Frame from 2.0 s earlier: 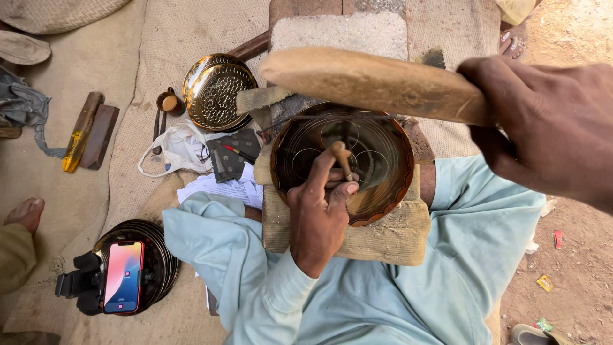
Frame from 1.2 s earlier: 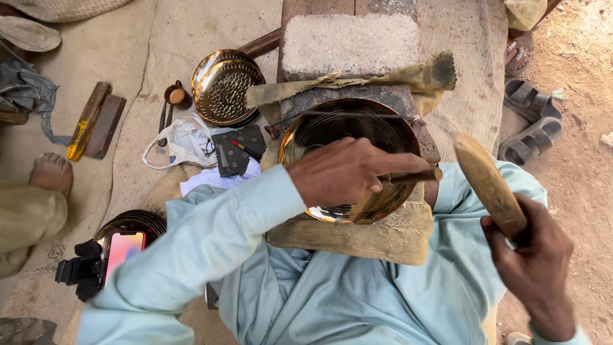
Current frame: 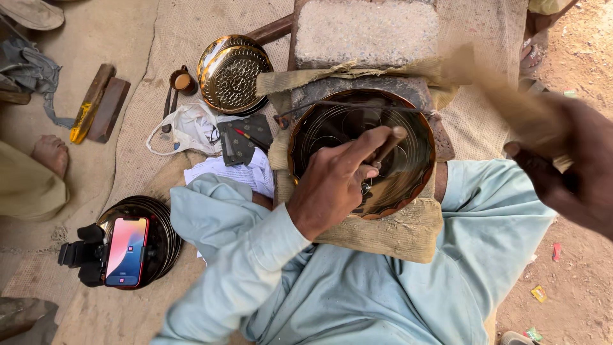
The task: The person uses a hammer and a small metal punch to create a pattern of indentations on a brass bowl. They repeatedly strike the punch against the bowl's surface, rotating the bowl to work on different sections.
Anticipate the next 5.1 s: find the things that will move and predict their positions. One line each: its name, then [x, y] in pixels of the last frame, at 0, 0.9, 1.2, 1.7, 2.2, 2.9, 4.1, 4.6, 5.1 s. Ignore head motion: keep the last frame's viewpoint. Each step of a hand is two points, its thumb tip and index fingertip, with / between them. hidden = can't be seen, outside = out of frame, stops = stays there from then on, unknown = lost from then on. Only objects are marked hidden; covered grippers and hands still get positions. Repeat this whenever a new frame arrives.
wooden mallet stick: [512, 107] [437, 42] [370, 114] [345, 111] [389, 121] [459, 198] [365, 108] [359, 117] [428, 107]
small punch with brown handle: [386, 150] [356, 148] [341, 157] [331, 159] [340, 156] [409, 186] [345, 148] [335, 153] [377, 143]
left hand: [367, 167]/[390, 128] [361, 165]/[357, 126] [356, 168]/[336, 140] [359, 165]/[335, 157] [347, 153]/[336, 138] [374, 168]/[437, 176] [358, 161]/[343, 133] [349, 155]/[325, 135] [368, 158]/[380, 119]
right hand: [506, 152]/[533, 107] [443, 99]/[446, 29] [450, 116]/[428, 70] [434, 109]/[411, 59] [471, 131]/[466, 89] [466, 201]/[482, 199] [463, 101]/[441, 72] [469, 106]/[450, 77] [493, 139]/[509, 99]

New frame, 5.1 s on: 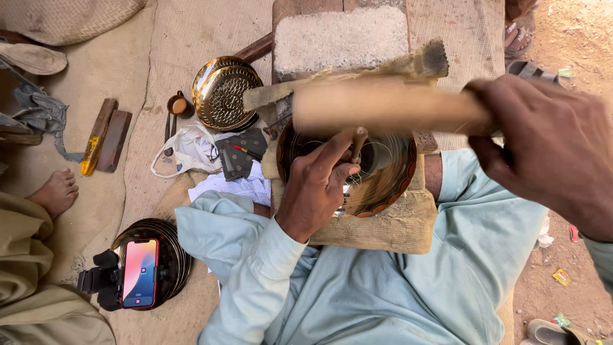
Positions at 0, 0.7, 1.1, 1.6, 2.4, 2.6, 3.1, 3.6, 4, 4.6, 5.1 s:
wooden mallet stick: [402, 108] [494, 199] [470, 256] [493, 141] [367, 117] [400, 119] [523, 173] [572, 234] [549, 167] [390, 128] [365, 117]
small punch with brown handle: [357, 149] [405, 188] [405, 225] [326, 159] [343, 162] [362, 158] [402, 177] [415, 192] [403, 171] [329, 164] [350, 158]
left hand: [352, 163]/[356, 125] [361, 185]/[422, 179] [376, 200]/[407, 215] [355, 177]/[334, 152] [360, 177]/[337, 146] [368, 176]/[359, 138] [380, 198]/[410, 158] [376, 193]/[438, 186] [376, 185]/[415, 148] [354, 172]/[327, 155] [363, 174]/[344, 138]
right hand: [470, 132]/[476, 92] [459, 197]/[475, 187] [450, 204]/[478, 200] [460, 182]/[488, 167] [442, 106]/[426, 76] [478, 125]/[461, 88] [499, 202]/[529, 187] [502, 225]/[528, 218] [499, 191]/[529, 175] [469, 127]/[458, 89] [456, 109]/[434, 69]

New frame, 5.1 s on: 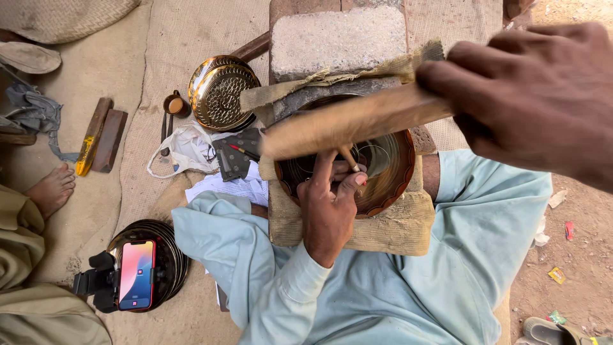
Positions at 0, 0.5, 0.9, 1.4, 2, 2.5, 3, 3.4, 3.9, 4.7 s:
wooden mallet stick: [364, 118] [501, 139] [479, 196] [517, 211] [462, 110] [364, 99] [400, 80] [427, 122] [459, 183] [552, 197]
small punch with brown handle: [350, 159] [394, 159] [403, 184] [415, 185] [378, 151] [332, 156] [347, 157] [362, 153] [384, 171] [416, 182]
left hand: [363, 175]/[344, 139] [373, 177]/[395, 140] [376, 188]/[429, 168] [381, 188]/[439, 175] [363, 173]/[379, 134] [356, 165]/[330, 146] [359, 174]/[348, 139] [364, 172]/[364, 135] [365, 182]/[399, 150] [377, 180]/[430, 167]
right hand: [456, 110]/[434, 70] [499, 182]/[511, 145] [493, 212]/[519, 189] [498, 213]/[527, 199] [501, 162]/[499, 120] [455, 107]/[446, 62] [485, 133]/[480, 98] [505, 148]/[507, 107] [499, 214]/[518, 182] [486, 209]/[516, 191]

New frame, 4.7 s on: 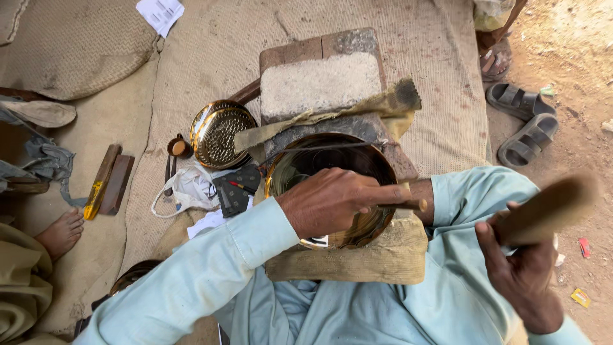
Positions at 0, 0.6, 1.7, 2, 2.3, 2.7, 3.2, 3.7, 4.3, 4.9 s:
wooden mallet stick: [541, 213] [429, 128] [461, 156] [482, 184] [527, 183] [449, 133] [357, 138] [399, 168] [412, 137] [426, 165]
small punch with brown handle: [400, 204] [344, 178] [361, 170] [396, 200] [397, 198] [367, 173] [275, 191] [309, 161] [340, 180] [364, 184]
left hand: [365, 204]/[411, 190] [346, 195]/[344, 159] [340, 185]/[367, 150] [361, 203]/[421, 185] [356, 198]/[407, 181] [336, 192]/[367, 156] [300, 203]/[270, 177] [325, 186]/[309, 142] [340, 200]/[337, 159] [354, 200]/[371, 158]
right hand: [480, 228]/[505, 209] [487, 176]/[478, 128] [494, 194]/[508, 154] [479, 205]/[503, 196] [471, 197]/[486, 187] [466, 174]/[472, 136] [406, 175]/[406, 142] [401, 211]/[415, 200] [448, 167]/[450, 129] [451, 188]/[462, 165]

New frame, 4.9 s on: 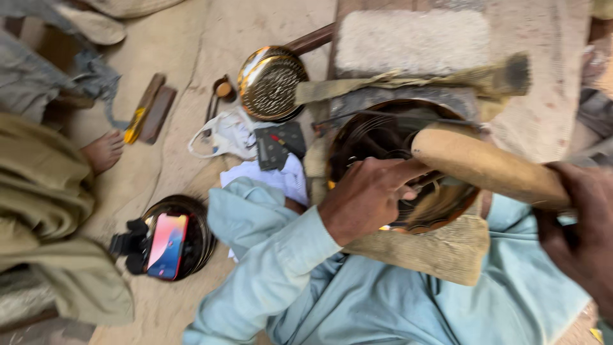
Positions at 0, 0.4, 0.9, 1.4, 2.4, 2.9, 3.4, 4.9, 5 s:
wooden mallet stick: [493, 168] [450, 111] [426, 130] [404, 135] [465, 120] [510, 205] [538, 205] [425, 138] [417, 120]
small punch with brown handle: [426, 178] [391, 163] [371, 172] [361, 175] [392, 165] [428, 190] [406, 169] [376, 179] [369, 172]
left hand: [407, 193]/[446, 152] [387, 190]/[387, 142] [384, 191]/[362, 157] [376, 195]/[354, 162] [395, 190]/[390, 145] [406, 208]/[449, 168] [397, 194]/[413, 143] [390, 194]/[364, 159] [386, 193]/[363, 161]
right hand: [516, 199]/[540, 177] [487, 159]/[491, 130] [476, 141]/[467, 107] [506, 156]/[479, 114] [532, 164]/[538, 123] [536, 242]/[565, 218] [524, 241]/[557, 224] [520, 143]/[485, 107] [521, 144]/[491, 97]

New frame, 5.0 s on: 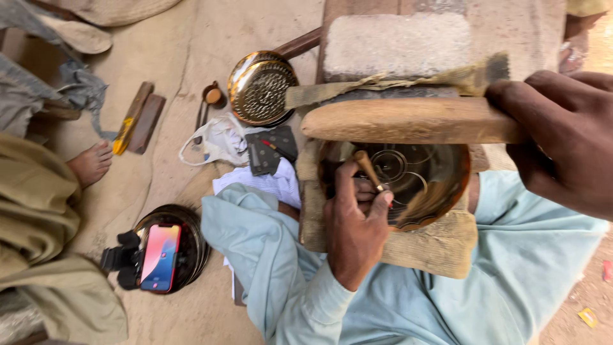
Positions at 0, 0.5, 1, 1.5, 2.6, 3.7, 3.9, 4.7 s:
wooden mallet stick: [417, 121] [425, 77] [474, 152] [562, 171] [413, 79] [530, 203] [610, 258] [419, 96]
small punch with brown handle: [371, 173] [370, 173] [405, 179] [435, 184] [377, 172] [442, 211] [443, 218] [365, 172]
left hand: [388, 194]/[364, 162] [392, 191]/[361, 156] [406, 194]/[401, 149] [413, 202]/[443, 160] [395, 195]/[374, 159] [405, 215]/[461, 198] [414, 214]/[475, 206] [380, 194]/[360, 155]
right hand: [521, 143]/[490, 97] [501, 131]/[493, 101] [535, 177]/[542, 139] [552, 212]/[575, 186] [533, 130]/[509, 79] [522, 230]/[553, 212] [530, 238]/[561, 227] [526, 147]/[509, 108]

